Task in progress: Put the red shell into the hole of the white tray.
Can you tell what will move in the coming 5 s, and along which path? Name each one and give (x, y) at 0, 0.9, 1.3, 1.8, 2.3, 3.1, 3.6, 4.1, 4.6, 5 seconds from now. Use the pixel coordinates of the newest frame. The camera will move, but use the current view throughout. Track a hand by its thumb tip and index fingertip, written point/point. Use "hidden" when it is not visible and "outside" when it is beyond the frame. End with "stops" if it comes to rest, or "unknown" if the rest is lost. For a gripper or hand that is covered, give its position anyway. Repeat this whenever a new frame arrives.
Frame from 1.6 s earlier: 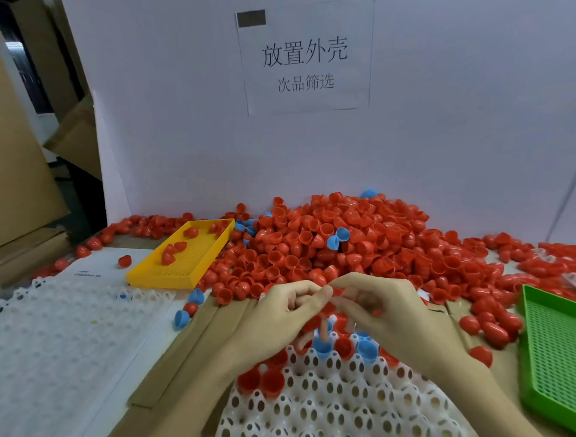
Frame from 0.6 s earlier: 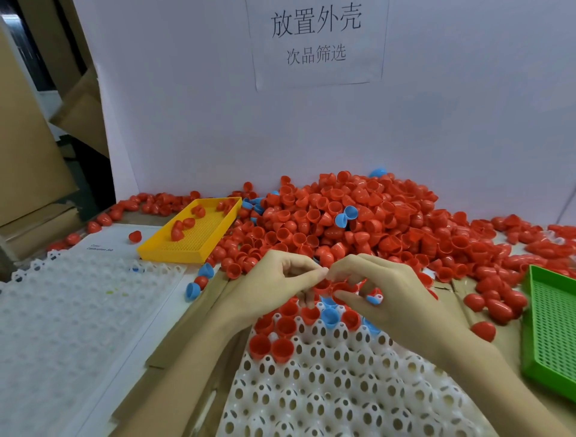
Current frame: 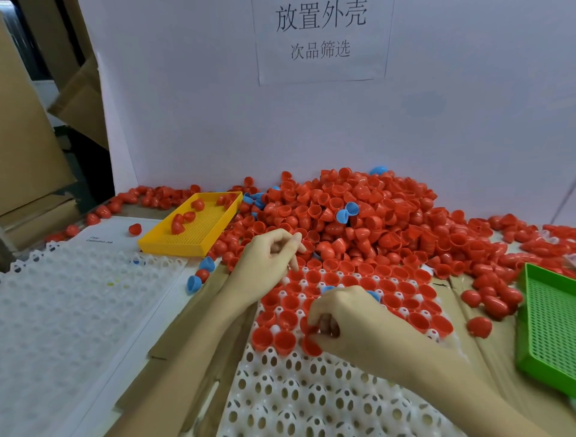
red hinged shell: hidden hidden hidden (436, 260) (449, 264) (373, 260) (362, 258) (347, 280) (330, 343) (333, 342)
left hand: (298, 235)/(303, 251) (296, 240)/(301, 258) (297, 241)/(302, 257) (296, 240)/(302, 256) (296, 238)/(304, 251) (354, 275)/(359, 246) (343, 257)/(357, 241) (331, 252)/(346, 243) (298, 234)/(310, 245) (301, 238)/(312, 249)
right hand: (314, 332)/(314, 333) (351, 279)/(348, 292) (444, 262)/(433, 236) (430, 269)/(424, 254) (440, 243)/(438, 244) (378, 229)/(363, 239) (374, 250)/(369, 261) (348, 285)/(344, 277) (343, 335)/(344, 338) (325, 333)/(329, 333)

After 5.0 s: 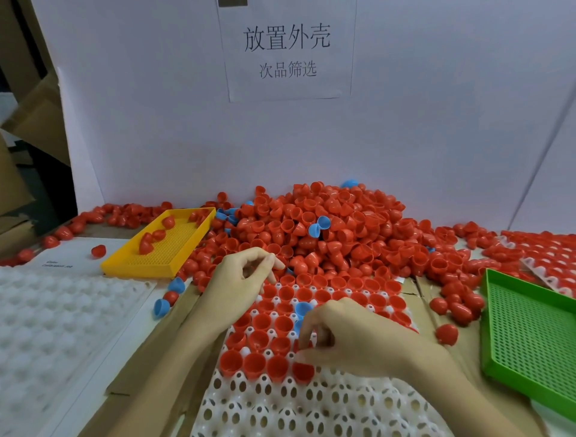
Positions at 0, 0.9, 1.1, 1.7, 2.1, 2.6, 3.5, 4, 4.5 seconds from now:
red hinged shell: hidden (395, 249) (395, 237) (333, 271) (345, 262) (341, 270) (333, 323) (328, 364) (327, 362)
red hinged shell: hidden hidden hidden (318, 300) (321, 278) (297, 283) (286, 287) (286, 273) (310, 271)
left hand: (271, 255)/(282, 266) (268, 258)/(282, 268) (276, 262)/(290, 270) (329, 285)/(325, 264) (321, 290)/(330, 268) (330, 286)/(319, 276) (318, 298)/(318, 260) (294, 285)/(304, 270) (309, 275)/(316, 277)
right hand: (296, 353)/(301, 353) (408, 251)/(387, 247) (391, 235)/(379, 229) (326, 276)/(316, 253) (341, 261)/(338, 247) (330, 276)/(332, 261) (334, 322)/(338, 319) (331, 361)/(327, 354) (336, 285)/(338, 271)

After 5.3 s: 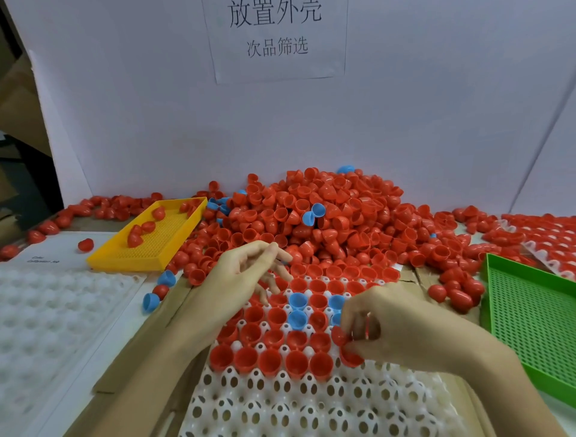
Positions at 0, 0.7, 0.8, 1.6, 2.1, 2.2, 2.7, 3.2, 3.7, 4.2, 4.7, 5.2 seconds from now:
red plastic shell: hidden hidden hidden hidden hidden hidden hidden (416, 244) (328, 277) (347, 253) (220, 198) hidden
red hinged shell: hidden hidden hidden (410, 254) (408, 249) (403, 235) (414, 245) (372, 255) (305, 270) (276, 262) (227, 258) (217, 253)
left hand: (277, 246)/(293, 260) (276, 245)/(293, 267) (272, 244)/(290, 264) (265, 242)/(281, 262) (274, 248)/(288, 268) (274, 248)/(288, 270) (279, 250)/(292, 273) (295, 266)/(303, 273) (326, 282)/(328, 255) (296, 265)/(299, 257) (241, 248)/(240, 250) (234, 243)/(236, 245)
right hand: (348, 347)/(347, 342) (342, 363)/(342, 348) (347, 335)/(347, 332) (405, 259)/(406, 245) (397, 240)/(408, 231) (401, 237)/(415, 229) (401, 247)/(411, 230) (424, 229)/(413, 223) (332, 251)/(312, 270) (351, 243)/(343, 243) (218, 202)/(214, 179) (226, 213)/(217, 211)

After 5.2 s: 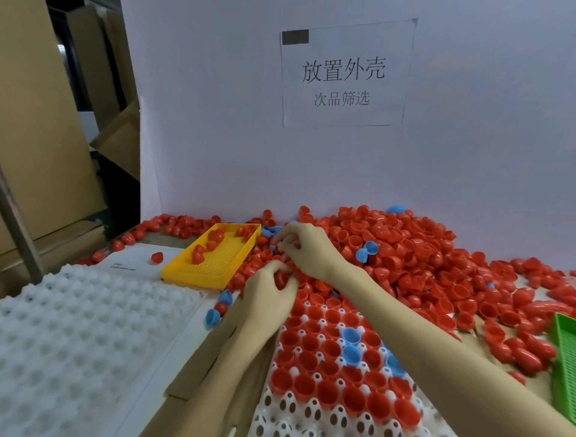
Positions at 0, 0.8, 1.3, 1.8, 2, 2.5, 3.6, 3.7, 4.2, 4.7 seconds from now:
red hinged shell: (281, 279) (365, 311) (385, 357) (382, 368) (381, 368) (438, 398) (439, 410) stops
red hinged shell: hidden hidden hidden hidden hidden hidden hidden hidden (475, 315) (409, 312)
left hand: (294, 272)/(296, 273) (358, 293)/(368, 305) (369, 297)/(375, 308) (365, 311)/(370, 325) (363, 307)/(368, 323) (362, 303)/(368, 323) (360, 301)/(368, 321) (359, 302)/(368, 322) (364, 304)/(370, 324) (391, 336)/(388, 303)
right hand: (289, 243)/(280, 240) (380, 315)/(371, 304) (412, 341)/(406, 336) (384, 358)/(393, 363) (383, 359)/(401, 364) (434, 398)/(440, 394) (493, 314)/(469, 294) (480, 324)/(454, 298) (471, 321)/(457, 312) (400, 314)/(397, 304)

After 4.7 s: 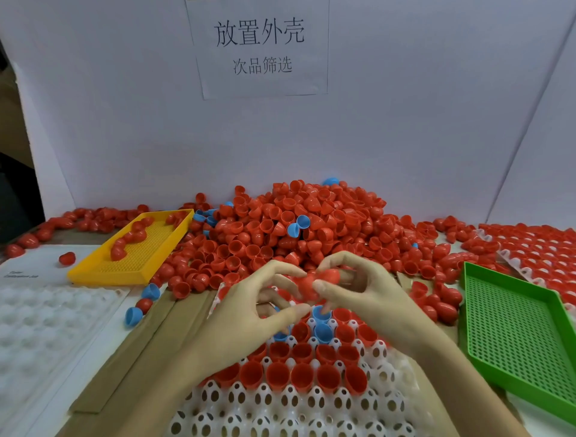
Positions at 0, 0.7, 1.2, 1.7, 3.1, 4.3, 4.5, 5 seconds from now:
red hinged shell: (322, 281) (299, 286) (336, 312) (372, 338) (378, 377) stops
right hand: (315, 285)/(315, 275) (325, 273)/(318, 276) unknown

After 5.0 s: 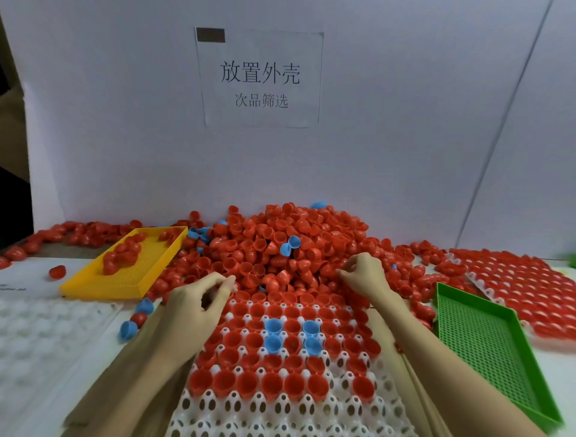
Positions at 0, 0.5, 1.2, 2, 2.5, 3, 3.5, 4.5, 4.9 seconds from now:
red hinged shell: (345, 274) (351, 285) (352, 375) (339, 378) stops
red hinged shell: hidden hidden hidden hidden hidden (363, 287) (360, 265) (283, 316) (374, 356)
left hand: (231, 283)/(237, 296) (244, 293)/(246, 300) (252, 298)/(257, 309) (251, 301)/(255, 310) (251, 301)/(255, 311) (248, 300)/(254, 309) (253, 302)/(258, 305) (278, 313)/(283, 281) (243, 281)/(254, 275)
right hand: (339, 269)/(345, 272) (347, 268)/(346, 263) (352, 376)/(350, 370) (373, 304)/(367, 304) (388, 303)/(389, 305) (351, 292)/(356, 286) (359, 264)/(360, 254) (294, 320)/(285, 305) (375, 356)/(372, 351)

